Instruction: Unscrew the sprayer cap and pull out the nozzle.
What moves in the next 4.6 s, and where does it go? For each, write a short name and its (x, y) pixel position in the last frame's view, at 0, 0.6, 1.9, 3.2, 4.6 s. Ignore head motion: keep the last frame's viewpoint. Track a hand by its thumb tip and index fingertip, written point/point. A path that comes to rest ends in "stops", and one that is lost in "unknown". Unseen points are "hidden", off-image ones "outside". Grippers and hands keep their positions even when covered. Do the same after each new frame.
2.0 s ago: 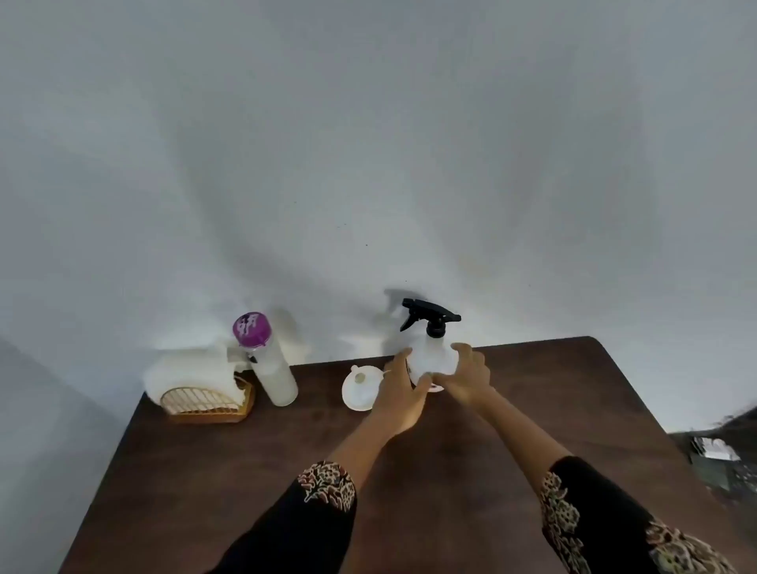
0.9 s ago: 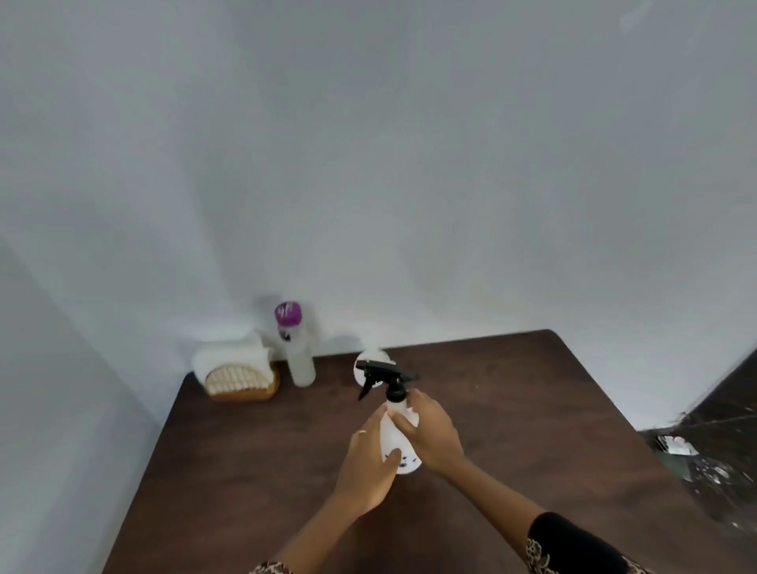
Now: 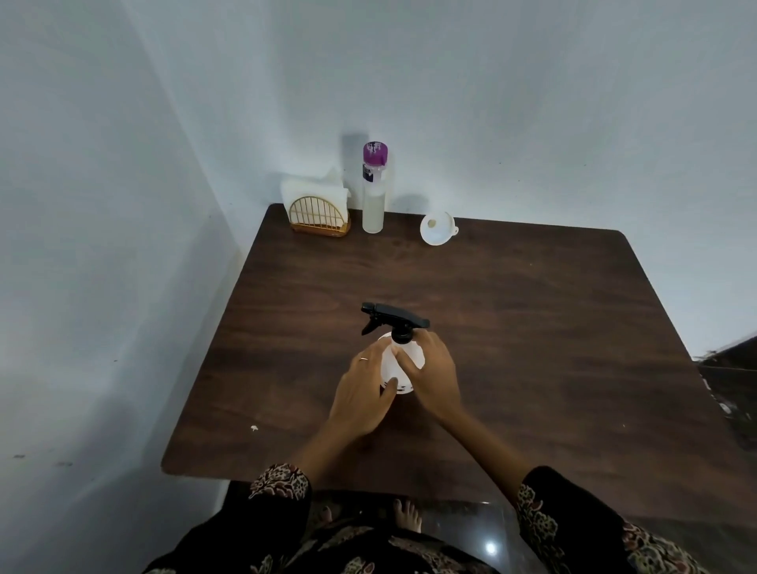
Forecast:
black trigger nozzle with tube: (397, 320) (400, 325) (404, 333) (407, 299) (496, 147)
left hand: (395, 377)/(386, 333) (422, 373)/(406, 338) (426, 364)/(407, 348) (427, 368)/(400, 335) (422, 368)/(402, 336)
right hand: (396, 347)/(398, 336) (383, 345)/(410, 325) (397, 348)/(404, 333) (406, 322)/(410, 303) (491, 183)/(508, 160)

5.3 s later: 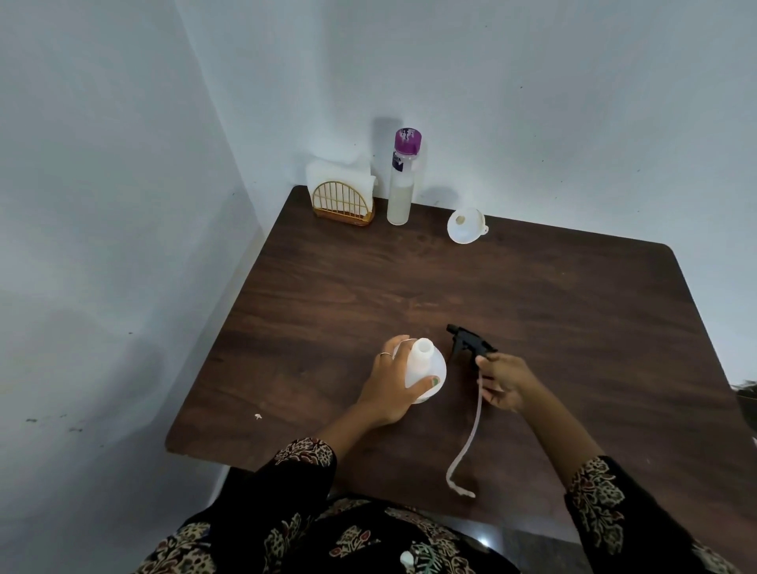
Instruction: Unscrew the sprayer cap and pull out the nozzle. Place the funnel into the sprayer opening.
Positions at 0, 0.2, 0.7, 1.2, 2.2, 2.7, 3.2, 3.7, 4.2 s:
white spray bottle body: (420, 369) (420, 371) (419, 342) (414, 340) (408, 339) (408, 339) (412, 342) stops
white funnel: (466, 226) (466, 226) (466, 226) (466, 226) (457, 234) (443, 245) (434, 280) (431, 285) (423, 296)
left hand: (434, 376)/(416, 339) (435, 377)/(416, 339) (430, 340)/(414, 311) (430, 345)/(416, 300) (452, 248)/(442, 218) (397, 264)/(409, 238) (418, 315)/(412, 304) stops
right hand: (474, 361)/(475, 357) (468, 366)/(472, 368) (517, 355)/(511, 357) (508, 297)/(502, 303) (466, 242)/(476, 216) (469, 232)/(461, 208) (464, 268)/(452, 249) (466, 274)/(456, 253) (449, 281)/(442, 263)

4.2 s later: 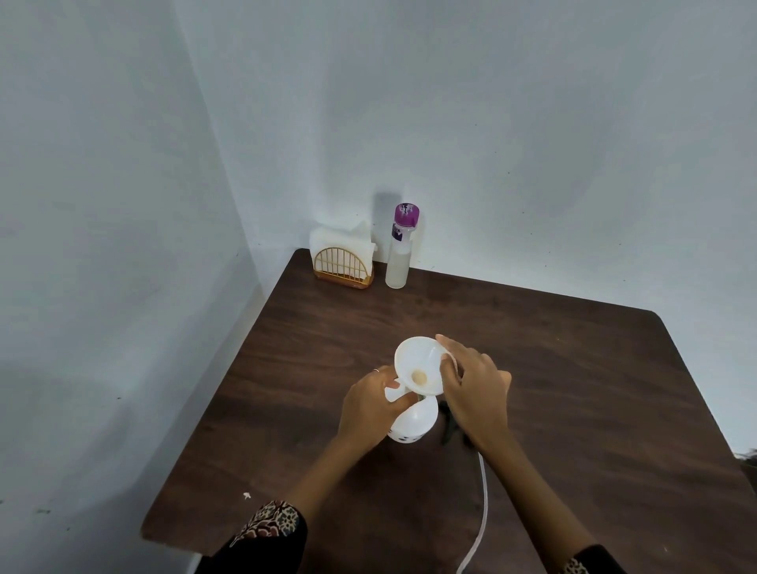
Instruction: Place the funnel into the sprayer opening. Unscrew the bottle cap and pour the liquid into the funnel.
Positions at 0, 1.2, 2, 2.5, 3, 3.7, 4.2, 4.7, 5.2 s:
tall clear bottle: (400, 257) (399, 248) (382, 274) (343, 327) (344, 350) (354, 361) (357, 366) (359, 364) (353, 361)
purple bottle cap: (407, 214) (404, 209) (386, 208) (339, 270) (340, 301) (359, 318) (360, 325) (351, 306) (467, 328)
left hand: (421, 391)/(407, 374) (421, 252)/(395, 228) (407, 261)/(379, 246) (364, 322)/(339, 291) (367, 347)/(343, 312) (378, 364)/(357, 327) (380, 370)/(358, 334) (383, 372)/(361, 334) (376, 377)/(349, 335)
right hand: (449, 352)/(442, 332) (394, 213)/(400, 193) (372, 222)/(375, 202) (352, 292)/(317, 273) (322, 314)/(306, 291) (339, 322)/(351, 309) (358, 348)/(342, 324) (364, 325)/(332, 303) (445, 329)/(473, 324)

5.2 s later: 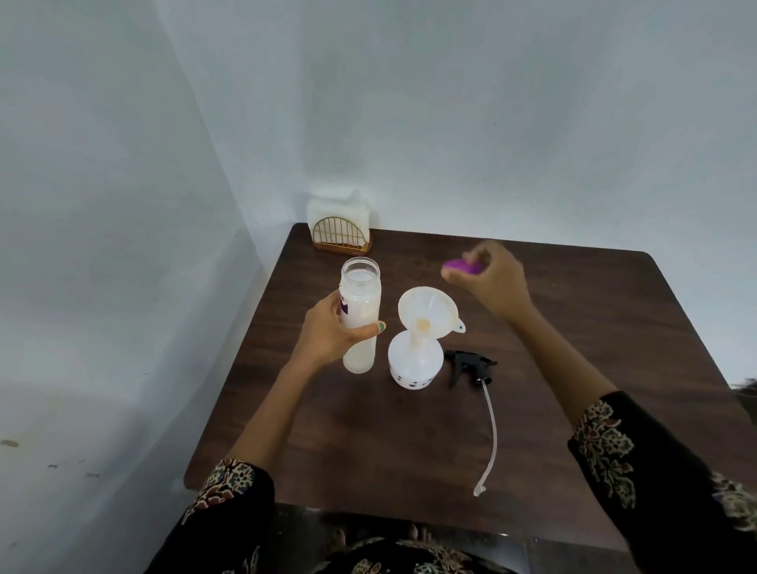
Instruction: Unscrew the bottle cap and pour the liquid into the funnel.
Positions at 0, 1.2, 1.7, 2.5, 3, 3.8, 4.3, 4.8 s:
tall clear bottle: (360, 316) (358, 279) (376, 228) (484, 280) (494, 289) (497, 280) stops
purple bottle cap: (462, 267) (513, 398) stops
left hand: (382, 324)/(353, 290) (384, 284)/(356, 257) (395, 253)/(372, 212) (405, 305)/(406, 303) stops
right hand: (443, 275)/(469, 268) (415, 232)/(431, 204) (349, 228)/(371, 200) (466, 300)/(474, 260) (476, 310)/(465, 275) (483, 316)/(467, 274) (491, 315)/(463, 271) (495, 315)/(467, 270)

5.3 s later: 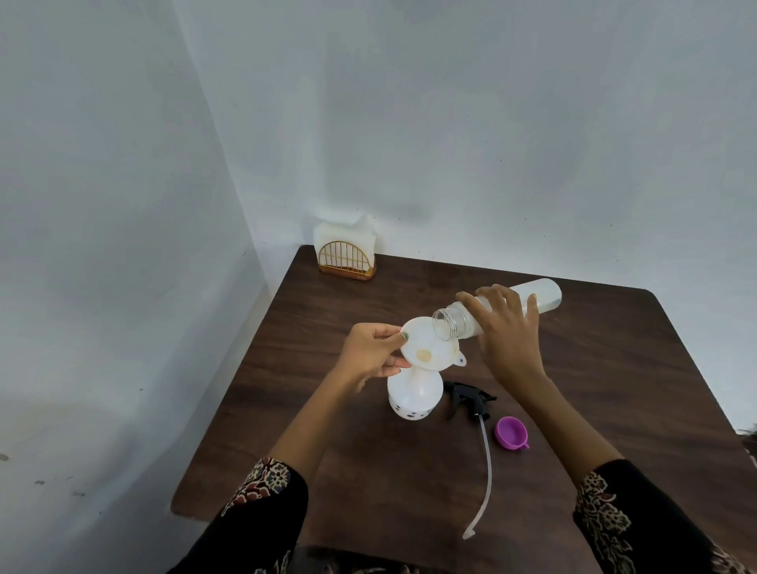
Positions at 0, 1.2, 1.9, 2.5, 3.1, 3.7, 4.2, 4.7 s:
right hand: (496, 347)/(467, 300) (487, 343)/(464, 300) (479, 344)/(462, 303) (481, 345)/(463, 303) (481, 343)/(458, 299) (482, 337)/(458, 297) stops

